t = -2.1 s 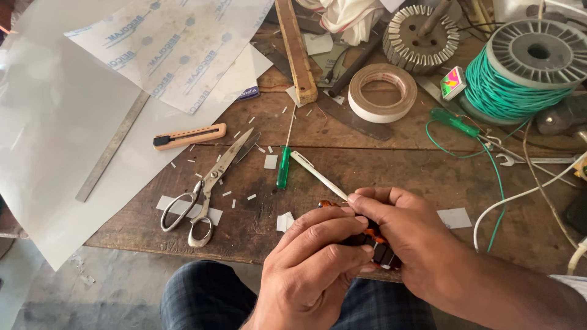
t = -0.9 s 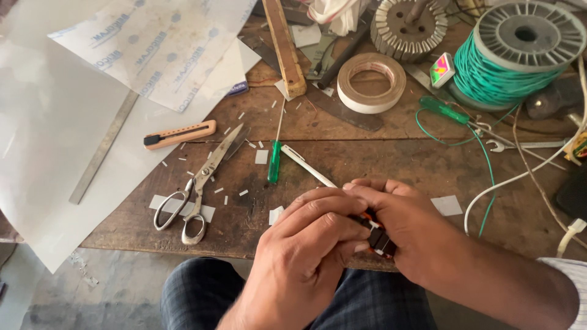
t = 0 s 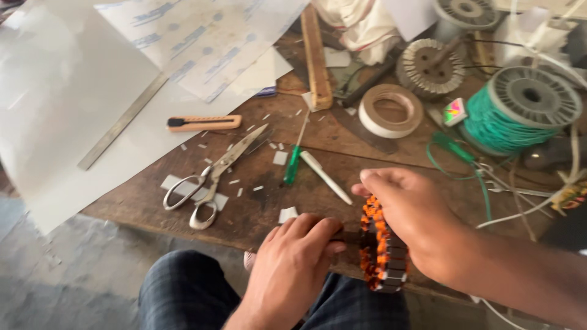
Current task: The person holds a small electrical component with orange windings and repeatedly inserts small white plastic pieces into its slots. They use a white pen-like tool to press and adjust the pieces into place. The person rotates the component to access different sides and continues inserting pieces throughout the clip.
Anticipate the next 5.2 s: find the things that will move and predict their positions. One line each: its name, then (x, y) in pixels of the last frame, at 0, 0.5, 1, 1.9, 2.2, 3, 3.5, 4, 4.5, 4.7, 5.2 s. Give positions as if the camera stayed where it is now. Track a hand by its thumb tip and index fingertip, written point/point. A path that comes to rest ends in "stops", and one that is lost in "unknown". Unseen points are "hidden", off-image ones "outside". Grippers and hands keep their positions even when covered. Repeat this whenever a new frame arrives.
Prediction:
motor stator with orange windings: (382, 243) (384, 240) (378, 244) (379, 247) (380, 247) (380, 247) (379, 248) (377, 247) (372, 243) (375, 234) (370, 245)
small white plastic piece: hidden (284, 218) (312, 230) (381, 261) (381, 273) (383, 267) (385, 273) (378, 264) (372, 255) (372, 252) (377, 266)
left hand: (343, 247)/(340, 223) (288, 248)/(281, 219) (272, 261)/(271, 252) (371, 267)/(372, 257) (366, 278)/(372, 267) (374, 276)/(374, 269) (373, 279)/(382, 265) (378, 274)/(378, 261) (363, 259)/(366, 246) (356, 261)/(365, 240) (369, 275)/(367, 257)
right hand: (369, 175)/(362, 186) (365, 175)/(363, 185) (359, 176)/(357, 184) (358, 176)/(356, 185) (358, 175)/(357, 185) (357, 177)/(357, 187) (357, 176)/(356, 188) (354, 173)/(353, 188) (346, 164)/(341, 182) (396, 170)/(380, 184) (369, 198)/(366, 212)

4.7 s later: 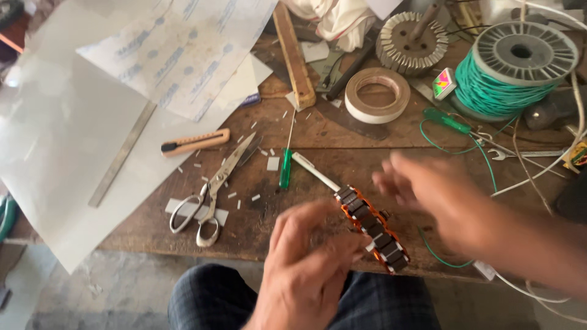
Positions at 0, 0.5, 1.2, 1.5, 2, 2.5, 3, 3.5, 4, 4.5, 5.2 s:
motor stator with orange windings: (371, 228) (372, 237) (377, 239) (376, 241) (375, 239) (373, 232) (374, 218) (385, 228) (384, 223) stops
small white plastic piece: (370, 247) (376, 260) (388, 262) (391, 258) (390, 254) hidden hidden hidden hidden hidden hidden
left hand: (356, 257)/(360, 236) (371, 270)/(364, 253) (378, 272)/(383, 251) (377, 269)/(379, 255) (377, 259)/(378, 252) (354, 256)/(325, 226) (343, 243)/(331, 239) (343, 233)/(335, 219) (407, 272)/(395, 237) (389, 262)/(389, 235) (377, 270)/(375, 233)
right hand: (390, 155)/(378, 172) (367, 188)/(367, 202) (369, 191)/(371, 206) (368, 196)/(370, 209) (366, 191)/(367, 205) (372, 188)/(371, 200) (387, 182)/(383, 191) (375, 155)/(366, 167) (358, 155)/(357, 173) (361, 162)/(356, 169) (365, 165)/(357, 167)

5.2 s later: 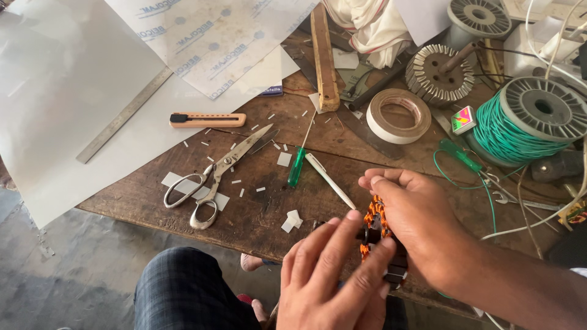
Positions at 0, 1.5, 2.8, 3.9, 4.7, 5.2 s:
small white plastic piece: hidden (290, 226) (290, 226) (290, 227) (371, 257) (385, 260)
left hand: (375, 287)/(384, 249) (377, 259)/(368, 262) (378, 261)/(367, 259) (296, 267)/(284, 230) (371, 266)/(372, 248) (377, 259)/(380, 246)

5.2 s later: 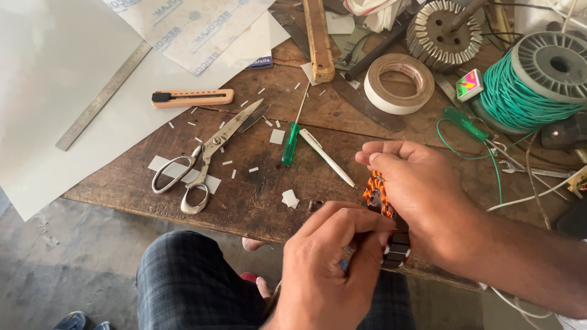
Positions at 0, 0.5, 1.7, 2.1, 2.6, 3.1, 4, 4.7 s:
motor stator with orange windings: (386, 218) (385, 218) (384, 220) (385, 221) (383, 220) (384, 221) (374, 204) (381, 217)
small white plastic piece: (385, 238) (383, 233) (387, 253) (390, 250) hidden hidden (370, 215) (392, 229)
left hand: (378, 237)/(380, 224) (380, 239)/(376, 222) (380, 249)/(384, 240) (376, 253)/(384, 240) (379, 262)/(387, 245) (383, 249)/(383, 238) (348, 224)/(360, 206) (381, 239)/(374, 230)
right hand: (374, 156)/(366, 154) (375, 156)/(367, 155) (373, 159)/(364, 157) (373, 161)/(363, 158) (371, 163)/(361, 158) (373, 167)/(363, 161) (393, 163)/(377, 173) (375, 174)/(372, 182)

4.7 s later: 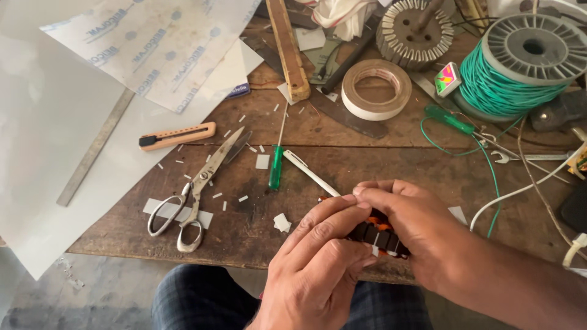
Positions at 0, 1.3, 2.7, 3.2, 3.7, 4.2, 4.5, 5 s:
motor stator with orange windings: (372, 231) (374, 234) (398, 239) (396, 240) stops
left hand: (372, 257)/(361, 250) (375, 250)/(367, 246) (364, 268)/(354, 252) (392, 279)/(380, 272) (392, 286)/(380, 274) (393, 284)/(381, 276) (393, 286)/(379, 277) (389, 286)/(377, 282)
right hand: (364, 185)/(363, 193) (366, 189)/(366, 200) (370, 167)/(367, 171) (367, 172)/(367, 173) (365, 170)/(364, 174) (362, 173)/(363, 175) stops

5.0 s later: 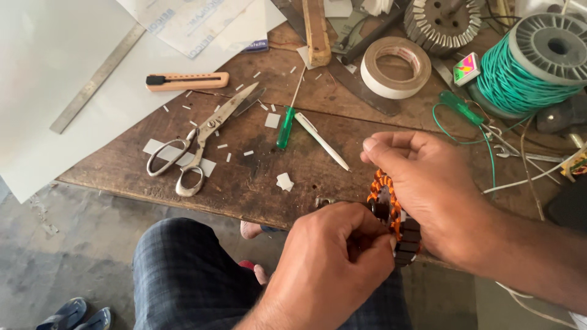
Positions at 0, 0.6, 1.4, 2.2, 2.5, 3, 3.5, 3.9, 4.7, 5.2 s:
motor stator with orange windings: (393, 216) (392, 216) (390, 215) (394, 222) (396, 223) (399, 226) (400, 226) (398, 226) (393, 209) (394, 209)
white pen with green button: (321, 141) (321, 141) (347, 114) (378, 150) (403, 153) (430, 137) (431, 135) (400, 169) (328, 248) (335, 255)
left hand: (384, 248)/(372, 246) (387, 242)/(372, 241) (330, 117)/(337, 106) (394, 200)/(386, 164) (415, 204)/(402, 170) (424, 195)/(405, 159) (423, 191)/(401, 162) (403, 216)/(399, 182) (368, 237)/(365, 231) (379, 242)/(366, 232)
right hand: (371, 144)/(372, 148) (371, 145)/(370, 151) (375, 142)/(370, 149) (373, 132)/(371, 148) (373, 144)/(369, 152) (381, 141)/(382, 155) (381, 140)/(377, 154) (375, 133)/(375, 144) stops

